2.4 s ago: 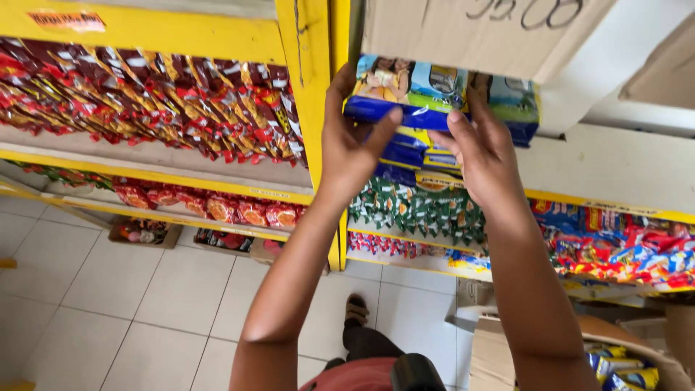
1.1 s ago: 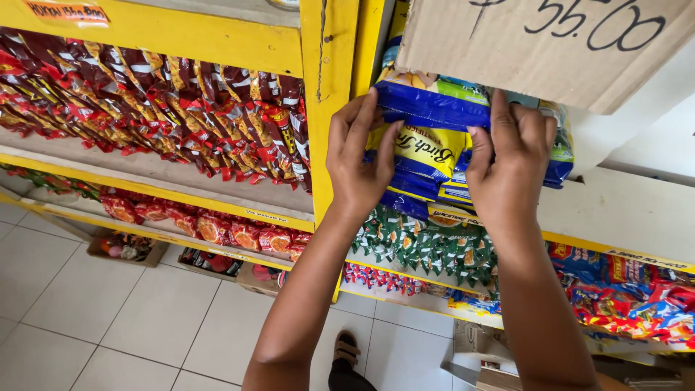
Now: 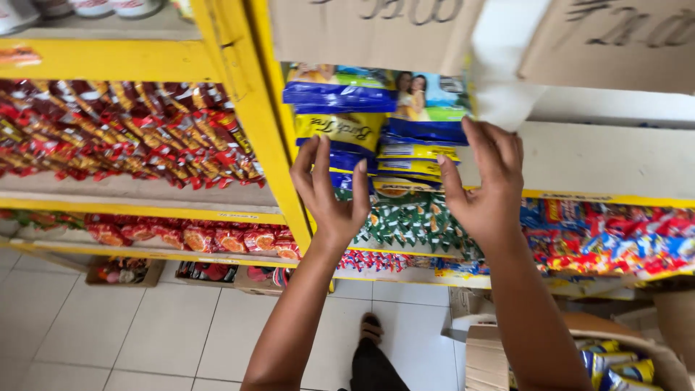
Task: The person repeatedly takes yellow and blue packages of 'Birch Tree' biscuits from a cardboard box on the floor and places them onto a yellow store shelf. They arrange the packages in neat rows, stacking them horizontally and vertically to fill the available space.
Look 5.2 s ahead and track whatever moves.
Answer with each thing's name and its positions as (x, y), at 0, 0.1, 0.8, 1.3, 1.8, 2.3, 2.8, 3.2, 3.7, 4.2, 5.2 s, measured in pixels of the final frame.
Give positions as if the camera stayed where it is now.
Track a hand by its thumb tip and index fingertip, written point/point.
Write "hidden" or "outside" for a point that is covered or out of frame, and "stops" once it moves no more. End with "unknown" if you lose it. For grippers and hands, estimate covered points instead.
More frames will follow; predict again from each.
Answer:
yellow and blue Birch Tree packs (thick bunch): hidden hidden hidden (491, 368) (495, 370) outside outside outside outside outside outside
left hand: (362, 165)/(325, 140) (402, 194)/(378, 171) (549, 348)/(556, 332) (489, 384)/(475, 374) (483, 385)/(476, 369) (488, 390)/outside outside/(557, 376) outside/(626, 376) (530, 360)/(552, 371) outside/(579, 369) (550, 379)/(553, 327)
right hand: (446, 159)/(467, 121) (476, 184)/(500, 151) (602, 380)/(623, 365) outside outside/(520, 385) outside outside outside outside outside outside

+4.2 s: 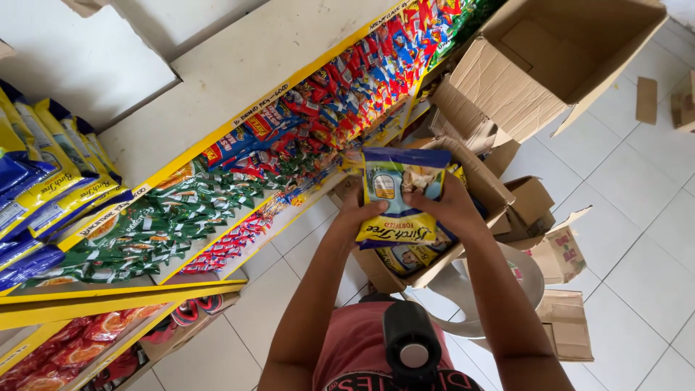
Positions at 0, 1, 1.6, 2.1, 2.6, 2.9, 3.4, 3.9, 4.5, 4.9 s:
yellow and blue Birch Tree packs (thick bunch): (402, 198) (418, 204) (430, 183) (420, 188) (405, 205) (373, 221) (355, 215) (284, 242) (177, 221) (74, 101)
left hand: (384, 204)/(380, 178) (368, 202)/(345, 167) (382, 197)/(400, 190) (377, 195)/(391, 191) (320, 205)/(372, 199) (306, 196)/(344, 176) (326, 247)/(321, 197) (257, 251)/(276, 234) (98, 269)/(116, 231) outside/(41, 124)
right hand: (406, 197)/(409, 176) (439, 198)/(425, 160) (439, 183)/(443, 163) (441, 183)/(426, 179) (431, 197)/(416, 181) (395, 220)/(389, 195) (370, 217)/(367, 177) (331, 254)/(318, 208) (263, 224)/(244, 175) (168, 142)/(152, 73)

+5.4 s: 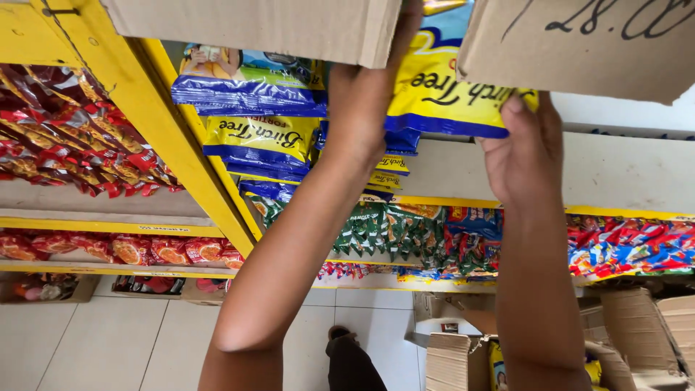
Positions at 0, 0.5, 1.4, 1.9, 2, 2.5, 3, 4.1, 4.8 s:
yellow and blue Birch Tree packs (thick bunch): (451, 71) (423, 55) (449, 76) (440, 80) (437, 87) (437, 85) (430, 87) (417, 93) (431, 83)
left hand: (408, 24)/(406, 14) (398, 138)/(326, 89) (393, 138)/(375, 107) (387, 141)/(378, 109) (392, 144)/(380, 109) (396, 145)/(370, 100) (397, 153)/(364, 109) (388, 152)/(337, 106) (383, 148)/(347, 99)
right hand: (511, 102)/(518, 59) (466, 73)/(473, 56) (436, 122)/(469, 70) (433, 129)/(471, 51) (430, 111)/(449, 47) (413, 89)/(429, 41) (454, 100)/(479, 67) (475, 94)/(465, 65) (412, 102)/(463, 58)

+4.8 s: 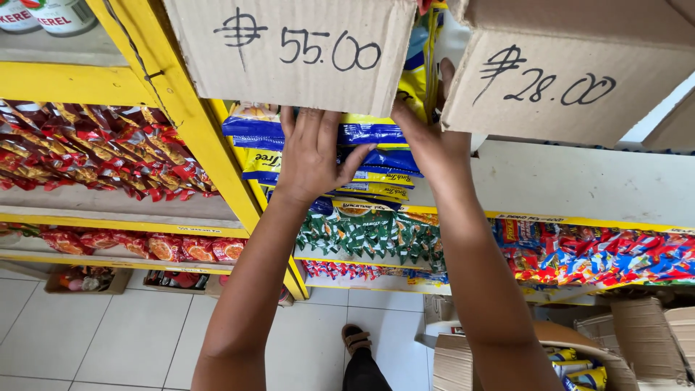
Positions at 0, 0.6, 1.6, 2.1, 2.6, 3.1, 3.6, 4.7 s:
yellow and blue Birch Tree packs (small bunch): (258, 117) (258, 117) (258, 117) (258, 117) (258, 117) (258, 117) (302, 161) (308, 149)
yellow and blue Birch Tree packs (thick bunch): (413, 87) (408, 101) (436, 94) (507, 155) (457, 166) (448, 168) hidden (469, 163)
left hand: (371, 146)/(337, 101) (378, 155)/(343, 108) (392, 149)/(378, 120) (388, 134)/(375, 122) (399, 143)/(388, 122) (417, 223)/(429, 208) (377, 203)/(302, 187) (335, 219)/(280, 177)
right hand: (396, 104)/(444, 65) (428, 108)/(456, 85) (487, 120)/(479, 102) (550, 165)/(543, 148) (471, 182)/(466, 173) (472, 151)/(468, 133) (450, 151)/(455, 141) (346, 207)/(316, 149)

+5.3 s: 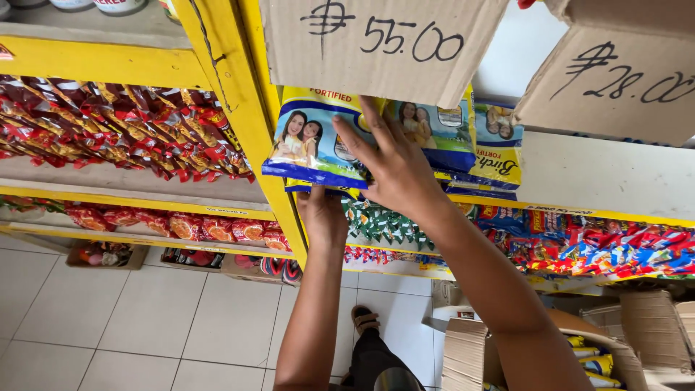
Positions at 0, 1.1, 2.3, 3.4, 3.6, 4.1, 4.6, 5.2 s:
yellow and blue Birch Tree packs (small bunch): (324, 136) (327, 288) (548, 225) (508, 160) (515, 159) (528, 168) stops
yellow and blue Birch Tree packs (bunch): (315, 185) hidden (463, 289) (484, 260) (479, 261) (491, 266) (513, 259) (559, 164)
left hand: (318, 179)/(308, 168) (278, 305)/(295, 311) (426, 296)/(433, 280) (441, 275)/(449, 262) (437, 274)/(445, 264) (471, 282)/(468, 265) (490, 269)/(472, 235) (515, 204)/(531, 176)
right hand: (364, 178)/(335, 120) (356, 336)/(336, 296) (584, 244)/(571, 238) (531, 149)/(533, 134) (540, 154)/(545, 134) (501, 291)/(492, 278) (536, 291)/(537, 261) (574, 174)/(574, 154)

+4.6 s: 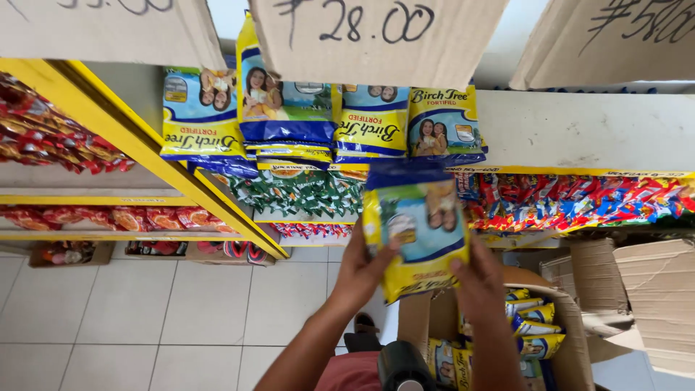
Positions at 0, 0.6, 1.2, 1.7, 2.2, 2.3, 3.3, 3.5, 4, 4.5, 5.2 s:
yellow and blue Birch Tree packs (bunch): (418, 230) (462, 117) (462, 120) (424, 213) (302, 240) (300, 240) (311, 225) (310, 222) (322, 231) (274, 238) (165, 166)
yellow and blue Birch Tree packs (stack): (202, 114) (202, 114) (202, 114) (202, 114) (163, 109) (153, 114) (30, 136) (35, 131) outside stops
left hand: (395, 244)/(379, 207) (425, 167)/(435, 134) (431, 167)/(445, 137) (307, 235)/(293, 219) (190, 134)/(201, 143) (184, 134)/(199, 137) (189, 144)/(192, 141) (197, 136)/(200, 140) (212, 176)/(182, 180) (259, 270)/(246, 232) (144, 185)/(120, 149)
right hand: (454, 261)/(459, 227) (490, 127)/(491, 104) (489, 114)/(496, 107) (448, 238)/(458, 197) (330, 251)/(334, 210) (328, 251)/(331, 210) (337, 234)/(342, 198) (337, 232)/(343, 196) (349, 242)/(355, 205) (307, 264)/(315, 213) (206, 249)/(194, 194)

